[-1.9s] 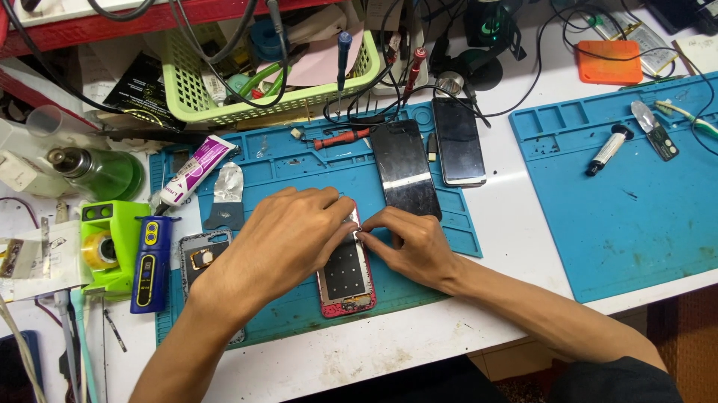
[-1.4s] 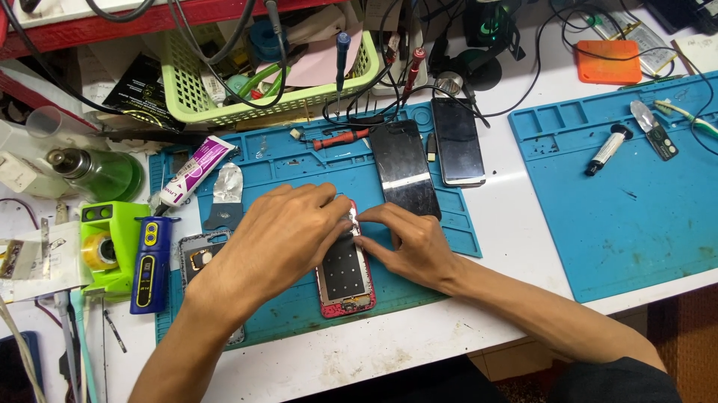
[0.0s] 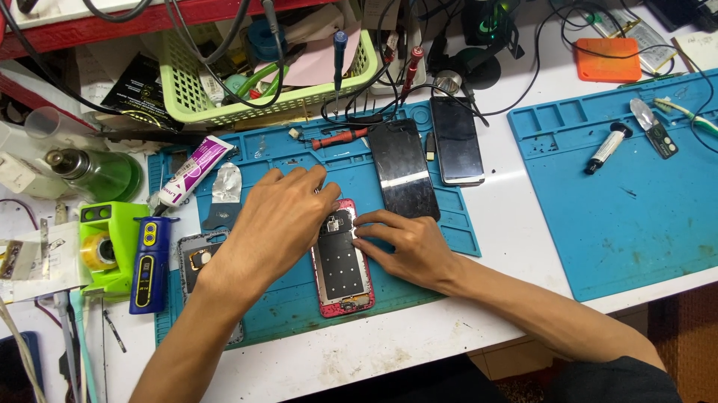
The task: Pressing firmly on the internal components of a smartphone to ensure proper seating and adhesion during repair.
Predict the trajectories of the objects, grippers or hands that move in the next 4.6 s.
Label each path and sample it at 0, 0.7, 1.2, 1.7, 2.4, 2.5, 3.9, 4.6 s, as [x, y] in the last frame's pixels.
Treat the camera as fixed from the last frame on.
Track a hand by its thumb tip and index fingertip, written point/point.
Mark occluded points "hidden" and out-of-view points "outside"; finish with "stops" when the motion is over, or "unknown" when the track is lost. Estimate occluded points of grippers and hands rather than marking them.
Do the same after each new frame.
left hand: [308, 206]/[332, 197] [310, 206]/[334, 197] [309, 207]/[337, 196] [327, 206]/[332, 195] [326, 208]/[328, 199] [328, 207]/[325, 198] [335, 199]/[314, 190] [309, 206]/[317, 201]

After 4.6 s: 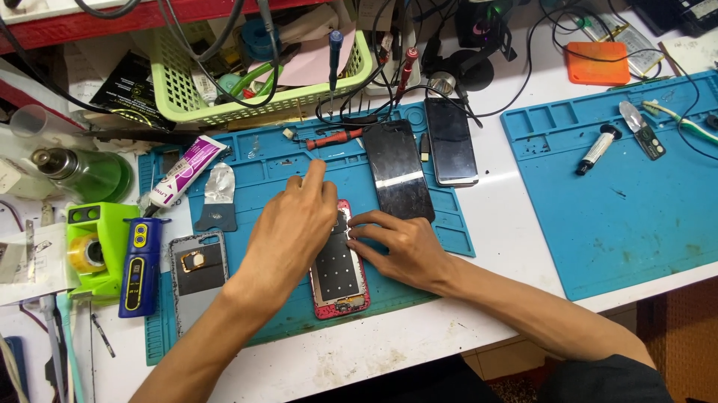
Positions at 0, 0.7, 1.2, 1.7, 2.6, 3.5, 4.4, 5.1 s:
left hand: [303, 207]/[312, 202] [309, 234]/[332, 215] [316, 236]/[337, 218] [305, 242]/[334, 219] [320, 228]/[326, 221] [314, 228]/[325, 218] [303, 229]/[324, 208] [327, 214]/[332, 208]
right hand: [353, 238]/[350, 237] [354, 235]/[345, 228] [355, 237]/[348, 233] [357, 236]/[350, 236] [356, 234]/[351, 234] [358, 232]/[349, 231] [365, 224]/[352, 218] [357, 231]/[349, 208]

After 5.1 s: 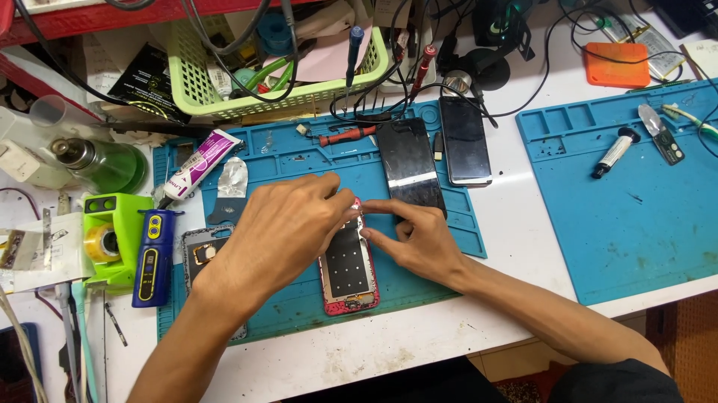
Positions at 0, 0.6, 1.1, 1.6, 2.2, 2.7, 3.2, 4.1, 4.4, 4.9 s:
left hand: [342, 211]/[347, 205] [351, 192]/[348, 191] [349, 203]/[348, 188] [361, 191]/[353, 188] [358, 178]/[355, 183] [363, 179]/[356, 184] [343, 185]/[351, 186] [321, 236]/[320, 233] [322, 240]/[319, 238] [324, 240]/[323, 234]
right hand: [370, 229]/[363, 205] [366, 236]/[363, 234] [367, 236]/[362, 235] [368, 236]/[363, 235] [366, 236]/[366, 236] [367, 238]/[367, 237] [366, 236]/[366, 234] [364, 240]/[354, 237] stops

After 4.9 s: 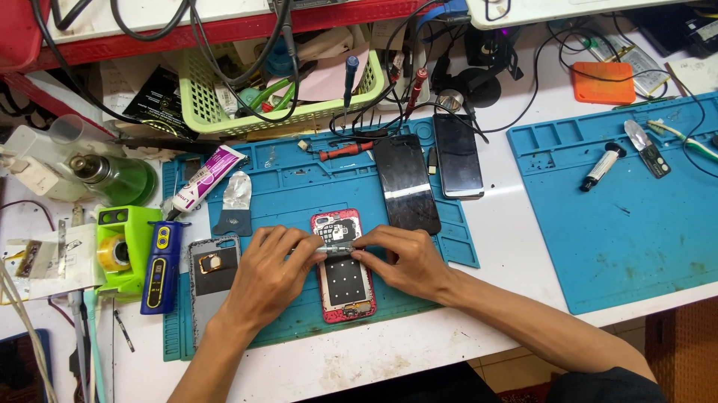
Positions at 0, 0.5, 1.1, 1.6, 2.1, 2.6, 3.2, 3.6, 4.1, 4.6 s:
small silver metal hand tool: [334, 249] [332, 251] [334, 249] [333, 250] [333, 251] [336, 257] [325, 222] hidden hidden hidden
left hand: [322, 251]/[321, 245] [320, 252]/[321, 244] [324, 259]/[315, 245] [319, 260]/[311, 247] [321, 261]/[311, 248] [328, 266]/[316, 260] [319, 222]/[297, 227] [348, 220]/[344, 223] [351, 220]/[345, 224] [352, 223]/[345, 229]
right hand: [358, 251]/[350, 246] [362, 248]/[353, 244] [359, 252]/[359, 242] [360, 253]/[362, 242] [358, 256]/[360, 245] [354, 265]/[355, 245] [352, 294]/[352, 264] [355, 298]/[353, 275] stops

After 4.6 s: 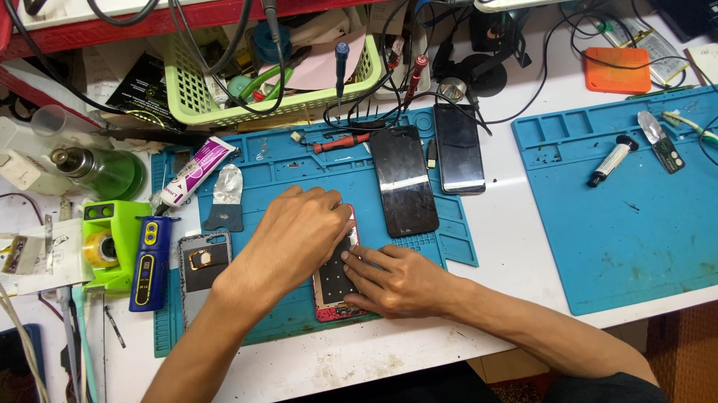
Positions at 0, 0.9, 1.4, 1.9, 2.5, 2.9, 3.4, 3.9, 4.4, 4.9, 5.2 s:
small silver metal hand tool: hidden hidden hidden hidden hidden hidden hidden hidden [333, 232] [325, 252] [324, 253]
left hand: [345, 220]/[337, 226] [339, 227]/[337, 219] [340, 228]/[331, 218] [337, 223]/[334, 220] [345, 228]/[341, 218] [334, 222]/[337, 217] [340, 223]/[340, 223] [344, 217]/[343, 219] [310, 236]/[323, 225] [310, 255]/[309, 252] [308, 257]/[307, 257]
right hand: [348, 296]/[346, 272] [349, 298]/[347, 273] [348, 298]/[347, 273] [348, 299]/[347, 273] [349, 298]/[348, 273] [349, 299]/[348, 274] [349, 299]/[348, 275] [348, 298]/[349, 275] [356, 258]/[357, 250] [351, 255]/[343, 249] [349, 253]/[339, 250]

